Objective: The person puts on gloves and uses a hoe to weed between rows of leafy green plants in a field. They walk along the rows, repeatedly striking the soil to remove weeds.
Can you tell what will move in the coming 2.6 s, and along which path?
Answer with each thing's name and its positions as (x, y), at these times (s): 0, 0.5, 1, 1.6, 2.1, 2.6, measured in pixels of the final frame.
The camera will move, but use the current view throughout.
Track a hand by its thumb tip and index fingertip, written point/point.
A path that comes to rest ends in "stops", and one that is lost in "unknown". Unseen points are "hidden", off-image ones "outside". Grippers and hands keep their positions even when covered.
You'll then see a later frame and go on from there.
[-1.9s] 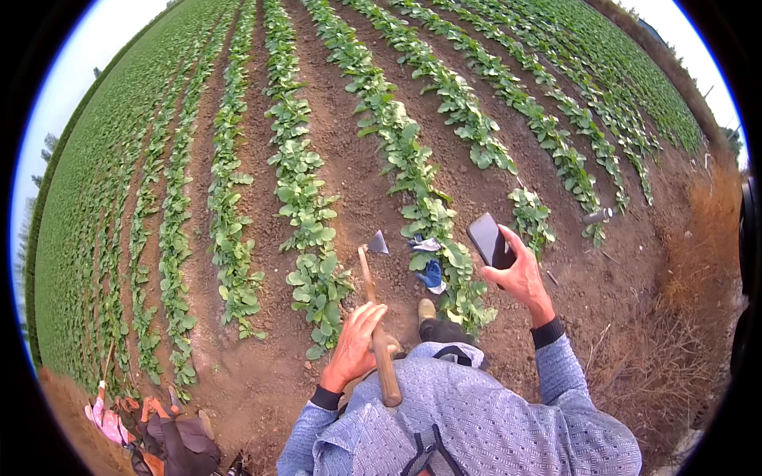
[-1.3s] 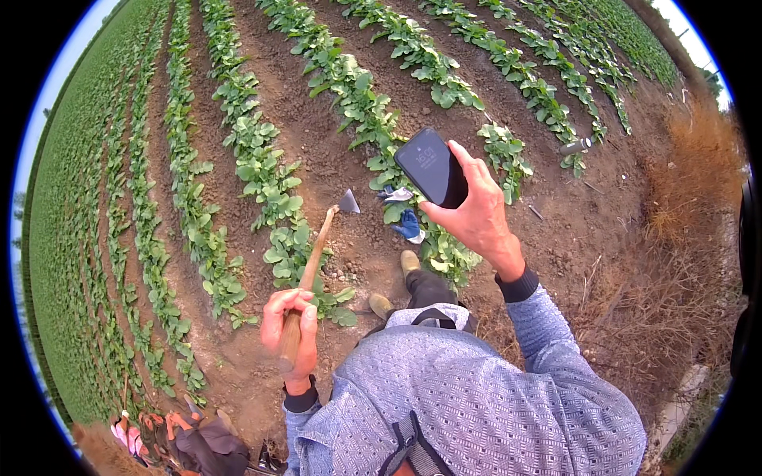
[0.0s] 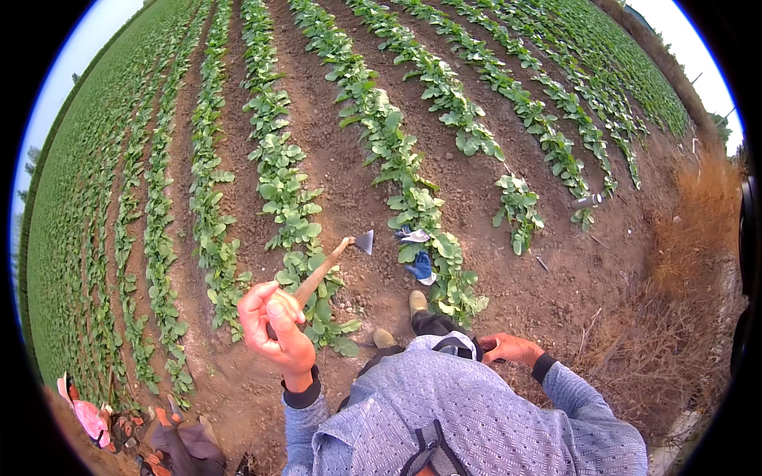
wooden-handled hoe: (317, 277) (321, 277) (315, 263) hidden hidden (270, 324)
left hand: (273, 302)/(273, 283) (277, 301)/(280, 285) (311, 281)/(307, 269) (413, 240)/(406, 195) (366, 261)/(359, 212) (370, 236)/(361, 186)
right hand: (484, 362)/(476, 352) (456, 342)/(452, 338) (478, 341)/(479, 331) (186, 297)/(182, 287) (204, 346)/(198, 334) (221, 351)/(210, 338)

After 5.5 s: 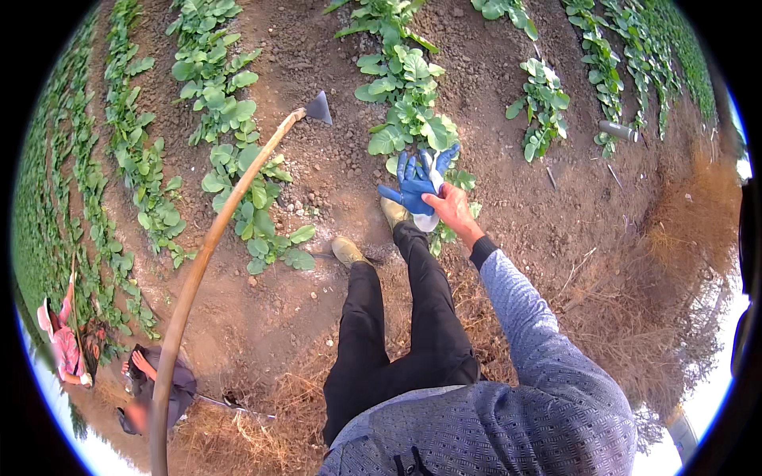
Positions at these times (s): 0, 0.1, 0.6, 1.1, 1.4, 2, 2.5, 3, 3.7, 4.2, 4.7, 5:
wooden-handled hoe: hidden (170, 325) (254, 452) (302, 472) outside stops
blue and white work glove: (438, 173) (433, 181) (194, 291) (220, 350) (223, 292) (219, 279) (265, 281) (239, 259) (273, 249) (175, 262) (155, 274) (159, 280)
blue and white work glove: (413, 194) (410, 202) (195, 414) (233, 405) (217, 392) (242, 418) (311, 413) hidden hidden (362, 406) hidden hidden
right hand: (426, 195)/(430, 192) (421, 209)/(425, 204) (207, 434)/(189, 404) (234, 415)/(230, 395) (195, 369)/(204, 353) (200, 374)/(216, 360) (259, 429)/(262, 394) (283, 351)/(291, 338) (260, 312)/(257, 297) (136, 357)/(138, 338) (98, 379)/(97, 346) (59, 382)/(64, 379)

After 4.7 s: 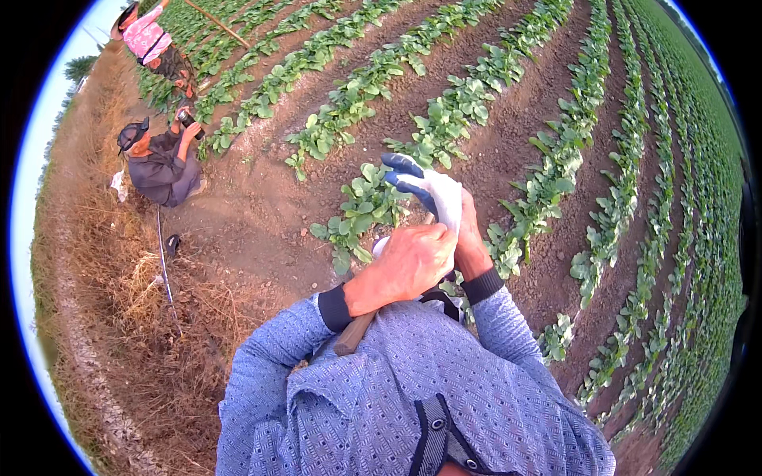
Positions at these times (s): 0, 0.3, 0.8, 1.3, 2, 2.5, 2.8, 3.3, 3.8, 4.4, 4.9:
blue and white work glove: (429, 190) (437, 195) (418, 201) (422, 203) (465, 179) (465, 189) (472, 199) (455, 231) (447, 236) (498, 200) (508, 202)
blue and white work glove: hidden hidden hidden hidden (442, 259) (435, 268) (431, 273) (424, 281) (430, 292) (435, 282) (465, 280)
left hand: (454, 254)/(448, 249) (461, 260)/(453, 257) (455, 256)/(447, 251) (451, 257)/(446, 249) (453, 235)/(444, 228) (449, 273)/(442, 268) (454, 275)/(449, 267) (449, 266)/(443, 252) (452, 279)/(447, 273) (469, 258)/(459, 249) (468, 269)/(459, 264)
right hand: (435, 181)/(423, 173) (441, 163)/(409, 147) (428, 195)/(405, 179) (425, 174)/(401, 177) (490, 152)/(459, 117) (475, 147)/(435, 133) (465, 176)/(455, 154) (428, 220)/(437, 210) (420, 225)/(427, 212) (530, 171)/(513, 142) (551, 176)/(522, 138)

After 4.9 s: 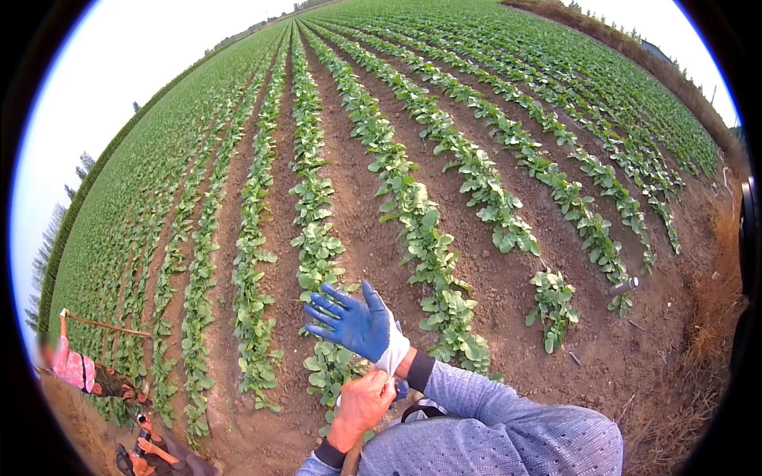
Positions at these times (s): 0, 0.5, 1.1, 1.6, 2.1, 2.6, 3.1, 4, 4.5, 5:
blue and white work glove: (361, 328) (370, 336) (418, 352) (446, 323) (449, 330) (430, 365) (434, 367) (422, 386) (407, 386) (408, 400)
blue and white work glove: (399, 389) (414, 401) (380, 379) (405, 354) (377, 359) (400, 345) (392, 362) (384, 359) (382, 354) (380, 351)
left hand: (392, 381)/(384, 386) (405, 390)/(395, 394) (344, 362)/(351, 368) (379, 349)/(384, 343) (368, 350)/(367, 344) (376, 348)/(388, 347) (377, 359)/(377, 358) (362, 360)/(372, 353) (364, 362)/(377, 354) (352, 352)/(370, 339)
right hand: (361, 285)/(323, 288) (367, 293)/(328, 305) (386, 348)/(370, 340) (414, 305)/(405, 306) (416, 327)/(416, 322) (398, 366)/(403, 365) (402, 358)/(400, 360) (395, 396)/(396, 387) (381, 394)/(385, 382) (381, 412)/(384, 401)

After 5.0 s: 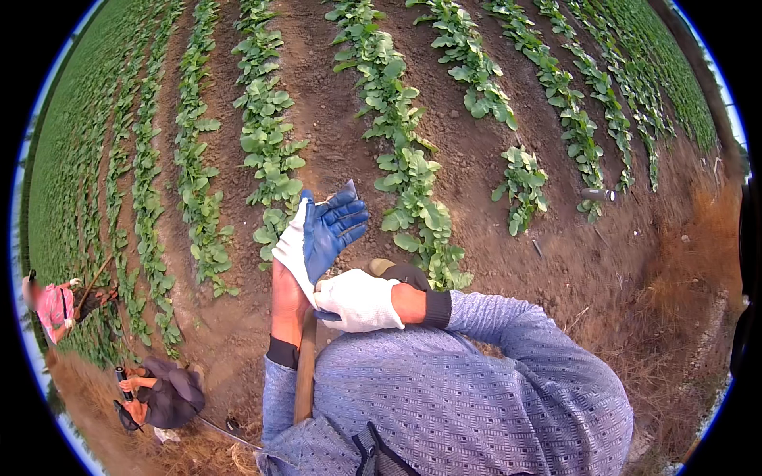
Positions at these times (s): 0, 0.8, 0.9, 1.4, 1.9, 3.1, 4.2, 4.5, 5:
wooden-handled hoe: (308, 333) (308, 333) (308, 333) (308, 333) (308, 333) (308, 333) (173, 330) (179, 365) (199, 398)
blue and white work glove: (357, 301) (362, 305) (362, 302) (355, 257) (356, 253) (356, 281) (123, 295) (102, 349) (198, 370)
blue and white work glove: (319, 236) (306, 242) (310, 236) (305, 252) (312, 248) (292, 237) (363, 402) (382, 403) (357, 411)
left hand: (284, 242)/(306, 219) (288, 200)/(324, 188) (303, 194)/(332, 192) (337, 248)/(329, 238) (340, 242)/(330, 223) (265, 211)/(287, 190) (345, 393)/(351, 394) (365, 401)/(370, 400) (341, 406)/(346, 405)
right hand: (326, 318)/(329, 303) (336, 323)/(328, 310) (336, 321)/(328, 308) (325, 273)/(318, 249) (329, 268)/(324, 259) (322, 282)/(325, 289) (85, 288)/(94, 286) (67, 354)/(77, 353) (173, 368)/(180, 363)

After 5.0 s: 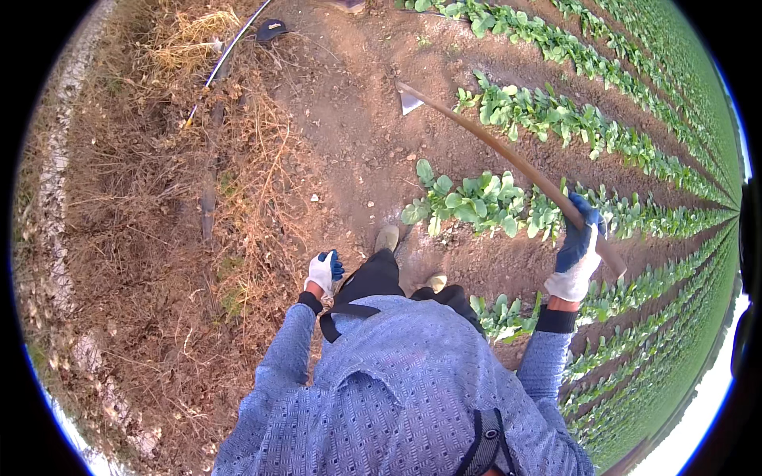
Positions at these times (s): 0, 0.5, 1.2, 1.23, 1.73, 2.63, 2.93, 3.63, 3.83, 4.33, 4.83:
wooden-handled hoe: (512, 157) (492, 139) (479, 132) (478, 127) (463, 132) (473, 64) (478, 44) (521, 38) (548, 45) (575, 61) (571, 53)
blue and white work glove: (576, 250) (596, 288) (531, 343) (523, 340) hidden hidden (445, 183) (484, 146) (512, 108) (554, 99) (572, 68)
blue and white work glove: (325, 270) (379, 195) (441, 172) (441, 168) (435, 176) (442, 111) (449, 73) (487, 78) (505, 81) (522, 78) (522, 71)
left hand: (333, 249)/(334, 257) (391, 172)/(400, 185) (454, 154)/(453, 161) (455, 151)/(454, 158) (453, 167)/(447, 172) (459, 106)/(454, 107) (463, 70)/(458, 71) (501, 79)/(497, 78) (520, 84)/(518, 85) (535, 87)/(531, 88) (535, 80)/(531, 78)
right hand: (595, 212)/(580, 202) (592, 258)/(590, 248) (512, 317)/(520, 323) (502, 314)/(509, 320) (416, 317)/(415, 331) (437, 205)/(438, 220) (429, 161)/(434, 170) (471, 123)/(476, 135) (504, 90)/(510, 103) (548, 82)/(547, 97) (557, 58)/(560, 70)

